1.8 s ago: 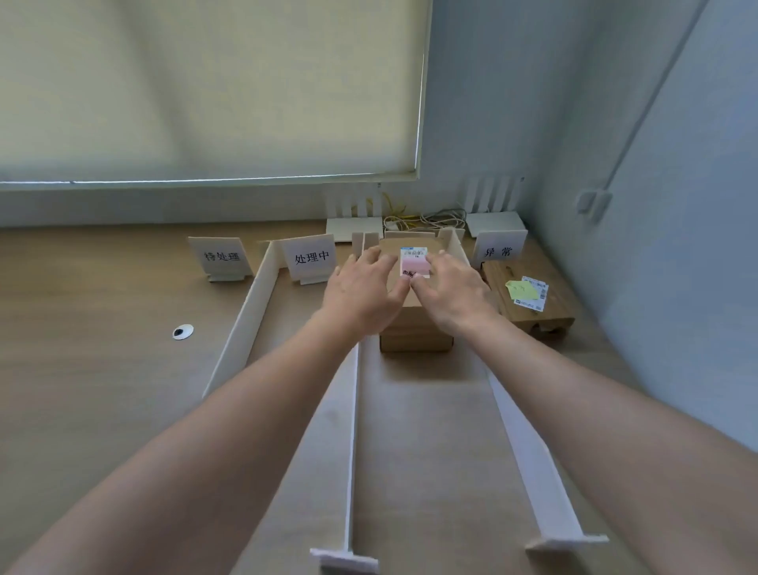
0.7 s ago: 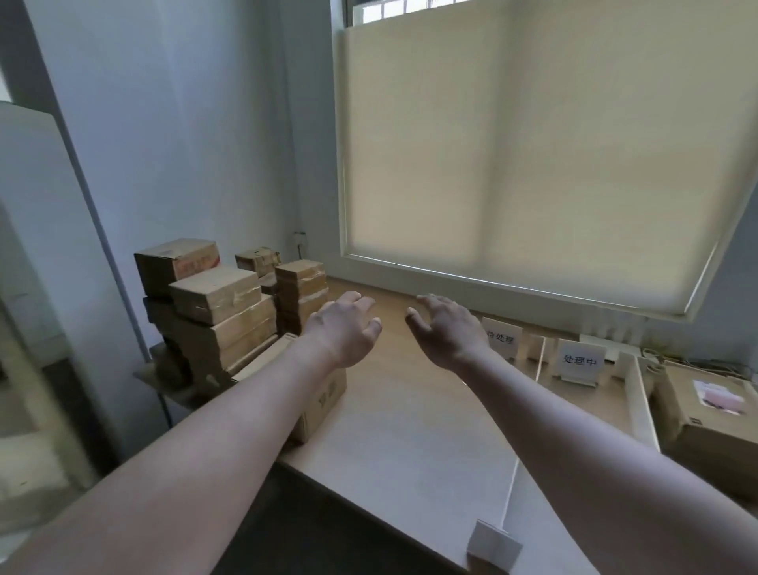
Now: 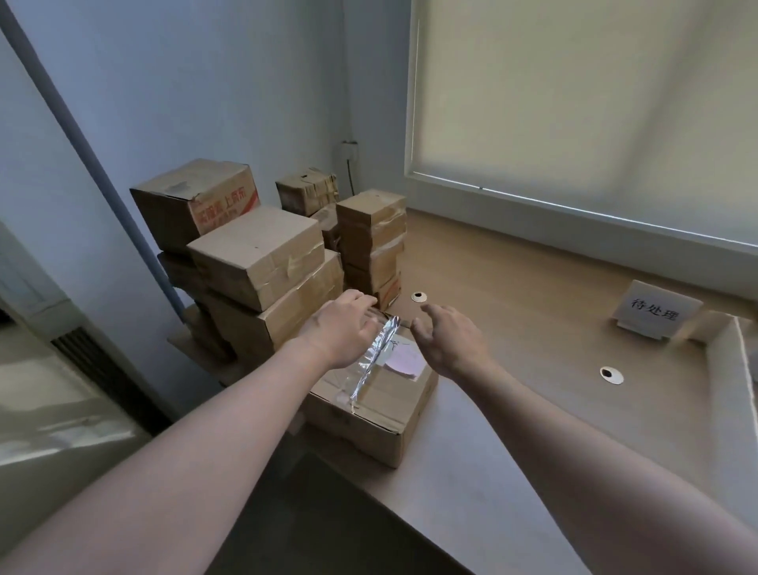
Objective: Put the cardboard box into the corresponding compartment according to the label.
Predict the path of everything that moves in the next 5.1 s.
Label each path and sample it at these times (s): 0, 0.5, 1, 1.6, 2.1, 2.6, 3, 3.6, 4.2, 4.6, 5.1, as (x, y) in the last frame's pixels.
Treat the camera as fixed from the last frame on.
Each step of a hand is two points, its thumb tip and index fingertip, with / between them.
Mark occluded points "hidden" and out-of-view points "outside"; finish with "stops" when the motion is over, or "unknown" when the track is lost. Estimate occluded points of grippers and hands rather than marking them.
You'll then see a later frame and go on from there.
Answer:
large cardboard box with shiny tape and pink note: (377, 385) (377, 385) (376, 375) (406, 353) (492, 351) outside outside outside outside outside outside
left hand: (374, 316)/(374, 297) (351, 333)/(362, 321) (344, 371)/(355, 350) (367, 367)/(375, 330) (421, 373)/(445, 312) outside unknown
right hand: (417, 318)/(425, 316) (400, 352)/(415, 341) (368, 381)/(412, 363) (392, 375)/(449, 346) (462, 394)/(568, 366) outside unknown

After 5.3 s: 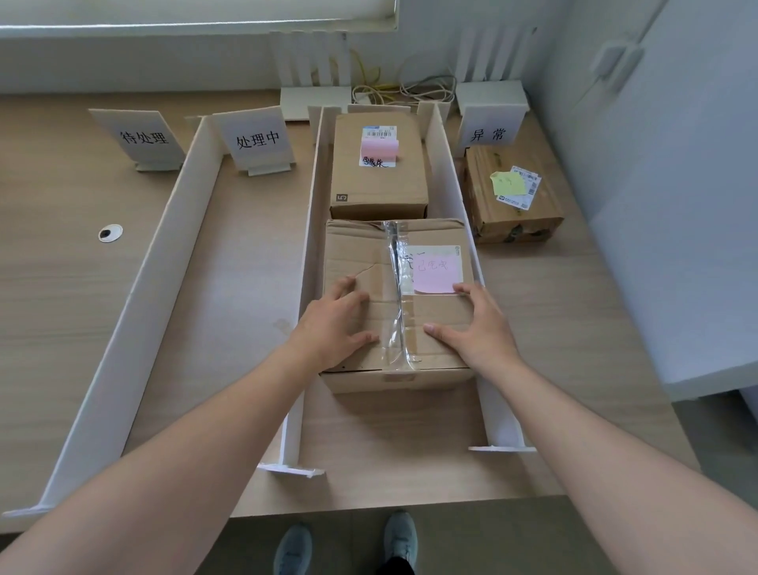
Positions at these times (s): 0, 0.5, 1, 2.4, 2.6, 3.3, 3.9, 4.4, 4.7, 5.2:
left hand: (377, 336)/(365, 296) (354, 293)/(345, 262) (42, 281)/(43, 242) unknown
right hand: (426, 326)/(453, 291) (409, 280)/(422, 254) (95, 281)/(122, 214) unknown

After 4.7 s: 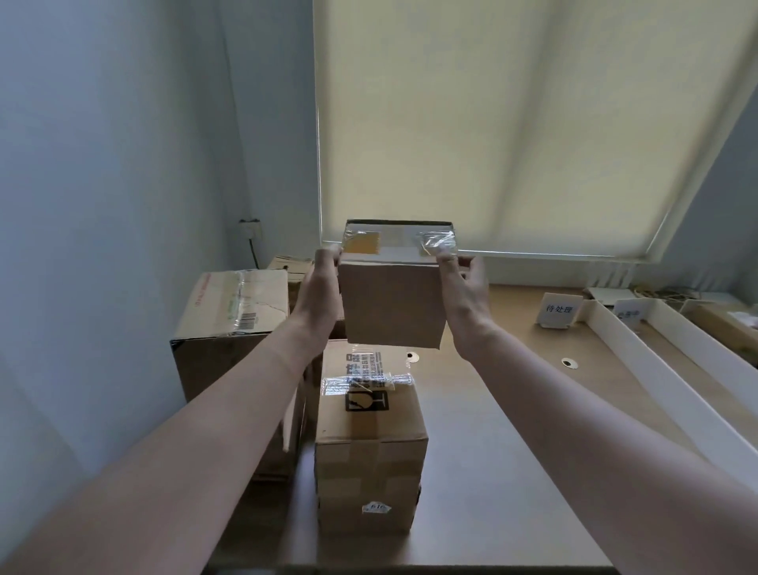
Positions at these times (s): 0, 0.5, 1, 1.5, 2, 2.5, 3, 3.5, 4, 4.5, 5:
small cardboard box with yellow-green note: (394, 282) (396, 248) (422, 262) (583, 304) outside outside outside outside outside outside outside
left hand: (335, 247)/(363, 270) (363, 240)/(342, 260) (385, 274)/(378, 273) (551, 328)/(538, 277) outside outside outside outside outside outside outside
right hand: (439, 245)/(443, 264) (438, 299)/(457, 279) (451, 298)/(471, 272) (654, 346)/(669, 308) outside outside outside outside outside outside outside

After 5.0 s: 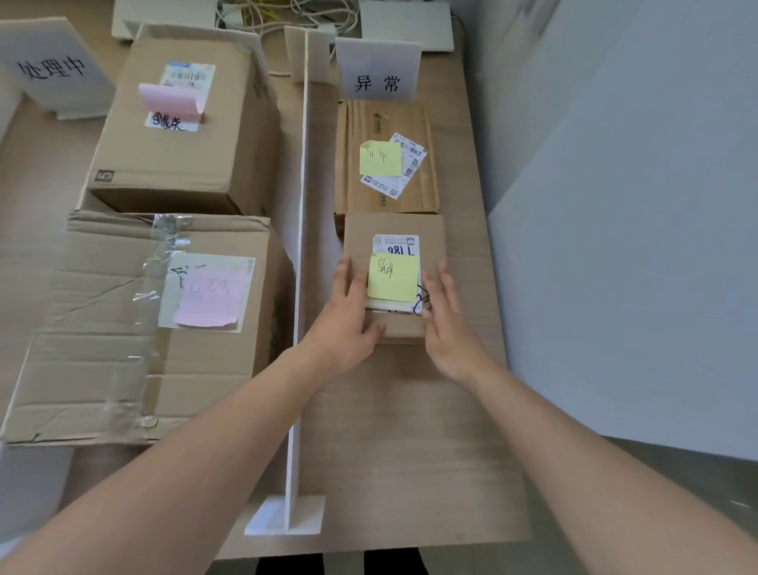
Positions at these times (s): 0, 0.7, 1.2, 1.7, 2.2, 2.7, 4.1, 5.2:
small cardboard box with yellow-green note: (394, 277) (385, 298) stops
left hand: (381, 323)/(365, 267) (251, 294)/(232, 246) unknown
right hand: (427, 310)/(424, 272) (278, 260)/(297, 210) unknown

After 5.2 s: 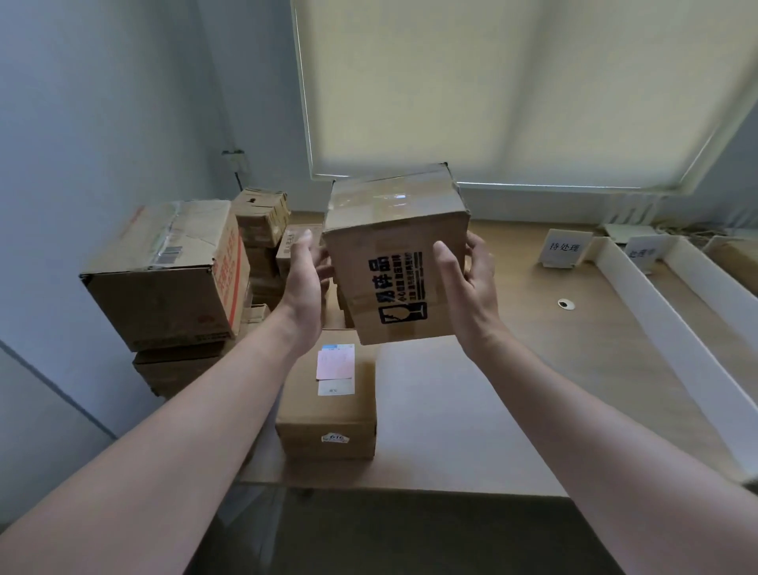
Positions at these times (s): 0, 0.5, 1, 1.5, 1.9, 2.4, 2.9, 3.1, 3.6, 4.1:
fragile-marked cardboard box with pink note and 2786 label: (394, 255) (434, 218) (471, 207) (514, 207) (587, 231) outside outside outside (730, 284) (672, 300)
left hand: (304, 228)/(356, 242) (346, 196)/(401, 228) (433, 235)/(437, 232) (477, 260)/(476, 228) (536, 275)/(539, 211) outside outside outside outside/(743, 261) (728, 303)/(699, 277)
right hand: (436, 243)/(447, 232) (486, 291)/(516, 228) (581, 246)/(546, 267) (590, 263)/(574, 263) (656, 287)/(646, 275) outside outside outside outside (738, 296)/(740, 275)

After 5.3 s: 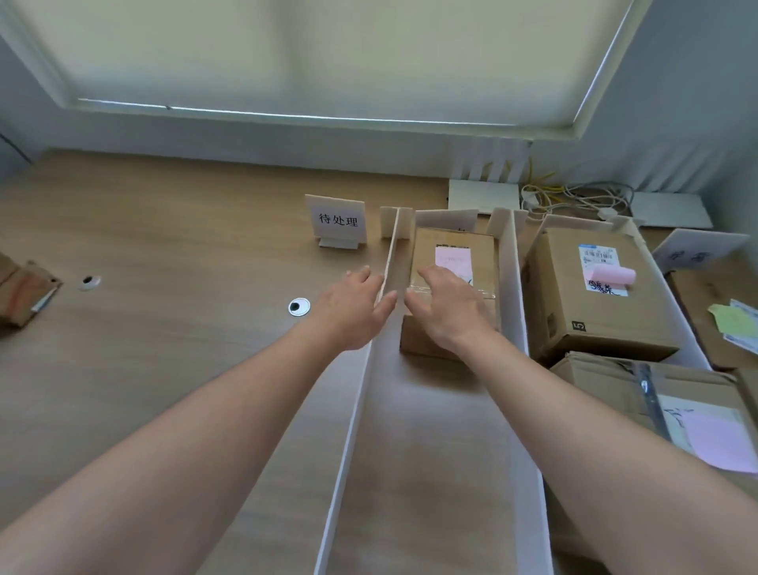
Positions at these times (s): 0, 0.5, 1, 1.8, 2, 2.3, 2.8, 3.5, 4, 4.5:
cardboard box with pink note on blue-white label: outside outside outside outside outside outside outside outside (56, 370) (226, 307)
left hand: (393, 293)/(379, 281) (49, 389)/(69, 340) outside outside outside outside outside outside outside (148, 339)/(178, 294)
right hand: (409, 288)/(419, 272) (86, 385)/(153, 318) outside outside outside outside outside outside outside/(5, 371) (165, 344)/(222, 295)

